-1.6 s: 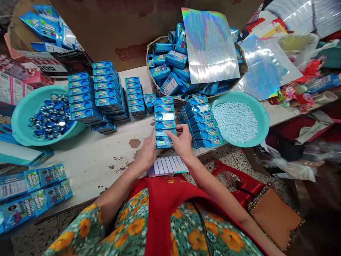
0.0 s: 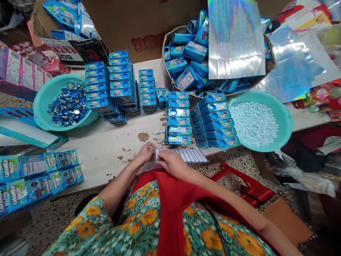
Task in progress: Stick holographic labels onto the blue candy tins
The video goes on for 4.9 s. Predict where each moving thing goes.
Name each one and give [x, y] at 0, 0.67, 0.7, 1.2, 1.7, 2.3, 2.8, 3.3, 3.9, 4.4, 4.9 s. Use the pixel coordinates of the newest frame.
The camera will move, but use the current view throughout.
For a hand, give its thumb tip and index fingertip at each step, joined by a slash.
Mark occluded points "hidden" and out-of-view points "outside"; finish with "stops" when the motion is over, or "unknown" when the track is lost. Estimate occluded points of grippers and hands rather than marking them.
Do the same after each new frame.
holographic label sheet with white peeled rows: [178, 156] [181, 159] [181, 159] [181, 159] [191, 163] [266, 190] [335, 235] [272, 209] outside [297, 239] [272, 229]
holographic label strip: [157, 154] [174, 127] [175, 126] [175, 120] [181, 120] hidden hidden hidden hidden hidden hidden
left hand: [155, 151]/[155, 149] [171, 128]/[172, 128] [171, 126]/[171, 125] [167, 120]/[164, 115] unknown
right hand: [160, 161]/[159, 162] [181, 126]/[181, 127] [181, 124]/[182, 125] [183, 118]/[191, 113] [207, 154]/[210, 150] [290, 232]/[297, 231] outside [295, 204]/[273, 193] [340, 229]/[334, 214] [302, 226]/[295, 205] [287, 218]/[278, 198]

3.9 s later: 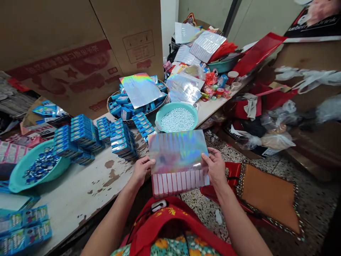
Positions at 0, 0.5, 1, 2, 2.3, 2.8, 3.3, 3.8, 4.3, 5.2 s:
holographic label sheet with white peeled rows: [178, 161] [164, 167] [154, 168] [145, 181] [129, 190] [119, 181] [121, 179] [120, 180] [121, 179] [102, 171]
holographic label strip: hidden hidden hidden hidden hidden hidden hidden hidden [132, 165] [112, 135]
left hand: [155, 161]/[154, 162] [143, 167]/[143, 157] [134, 174]/[135, 167] [147, 180]/[146, 181] [110, 189]/[112, 192] [107, 169]/[109, 167] [129, 163]/[130, 166] [128, 163]/[131, 166] [128, 163]/[131, 164] [102, 136]/[104, 135]
right hand: [202, 155]/[207, 150] [186, 164]/[188, 156] [175, 163]/[177, 156] [155, 176]/[155, 174] [142, 173]/[138, 171] [133, 163]/[131, 164] [135, 167]/[131, 161] [135, 171]/[132, 166] [133, 168]/[135, 169] [114, 133]/[116, 133]

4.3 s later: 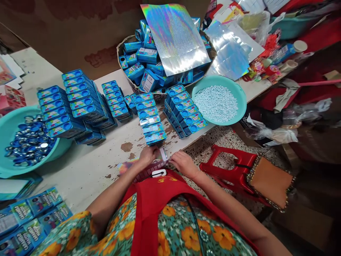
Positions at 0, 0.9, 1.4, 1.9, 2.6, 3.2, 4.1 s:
holographic label sheet with white peeled rows: [147, 167] [138, 167] [138, 167] [142, 164] [145, 166] [135, 166] [141, 168]
holographic label strip: [164, 154] [143, 115] [146, 115] stops
holographic label strip: hidden hidden hidden hidden [159, 155] [143, 121] [149, 121]
left hand: [157, 151]/[159, 152] [133, 117]/[134, 115] [137, 119]/[135, 112] [153, 154]/[154, 152] [152, 152]/[153, 153] [137, 128]/[140, 128] [141, 141]/[141, 139]
right hand: [170, 161]/[171, 161] [147, 112]/[149, 113] [149, 109]/[156, 106] [166, 152]/[164, 148] [165, 161]/[165, 161] [150, 122]/[151, 123] [163, 115]/[163, 111]

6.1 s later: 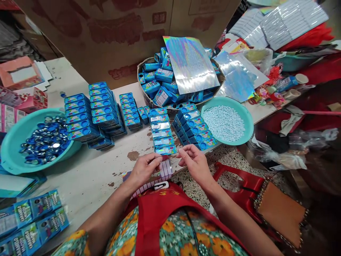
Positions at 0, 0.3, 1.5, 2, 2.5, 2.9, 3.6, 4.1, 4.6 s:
stack of blue candy tins: [163, 132] [163, 132] [159, 135] [95, 173] [81, 190] stops
holographic label strip: [169, 156] [163, 151] hidden hidden hidden hidden hidden hidden hidden
holographic label strip: hidden hidden hidden hidden hidden hidden [160, 165] [160, 153] [162, 153]
left hand: [163, 158]/[164, 163] [158, 151]/[158, 161] unknown
right hand: [181, 150]/[180, 152] [166, 151]/[168, 148] [165, 117]/[162, 115] [100, 169]/[105, 156] [157, 156]/[154, 153] [160, 169]/[156, 162] [163, 167]/[164, 168] [164, 152]/[165, 153] [167, 150]/[170, 148]

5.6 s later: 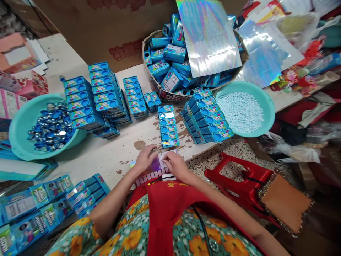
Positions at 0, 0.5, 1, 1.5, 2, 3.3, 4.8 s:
holographic label strip: [161, 159] [166, 136] [168, 135] [169, 135] [169, 135] hidden hidden
left hand: [158, 154]/[159, 152] [162, 136]/[163, 134] [164, 149]/[161, 144] [149, 158]/[149, 161] [147, 159]/[147, 163] [167, 135]/[168, 137] [152, 138]/[149, 133]
right hand: [163, 160]/[163, 161] [171, 133]/[173, 134] [175, 133]/[179, 131] [158, 165]/[153, 154] [162, 168]/[155, 159] [173, 133]/[175, 136] [178, 124]/[179, 114]

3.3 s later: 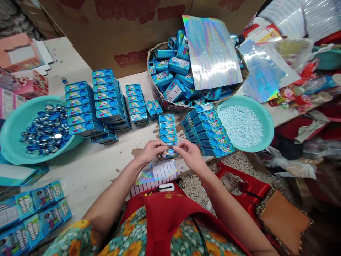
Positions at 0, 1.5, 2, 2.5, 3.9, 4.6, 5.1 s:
holographic label sheet with white peeled rows: [154, 176] [154, 176] [154, 176] [154, 176] [149, 181] [154, 176] [154, 176]
holographic label strip: [170, 145] [169, 141] [169, 137] [168, 140] [168, 140] hidden hidden
holographic label strip: hidden hidden hidden hidden [150, 170] [166, 131] [167, 133]
left hand: [168, 148]/[168, 149] [152, 148]/[149, 142] [164, 123]/[160, 117] [154, 137]/[152, 133] [147, 161]/[149, 160] [159, 132]/[160, 129] [160, 148]/[157, 142]
right hand: [174, 146]/[176, 149] [179, 135]/[180, 125] [171, 122]/[171, 121] [182, 131]/[179, 127] [156, 172]/[158, 173] [170, 132]/[172, 132] [175, 130]/[176, 128]

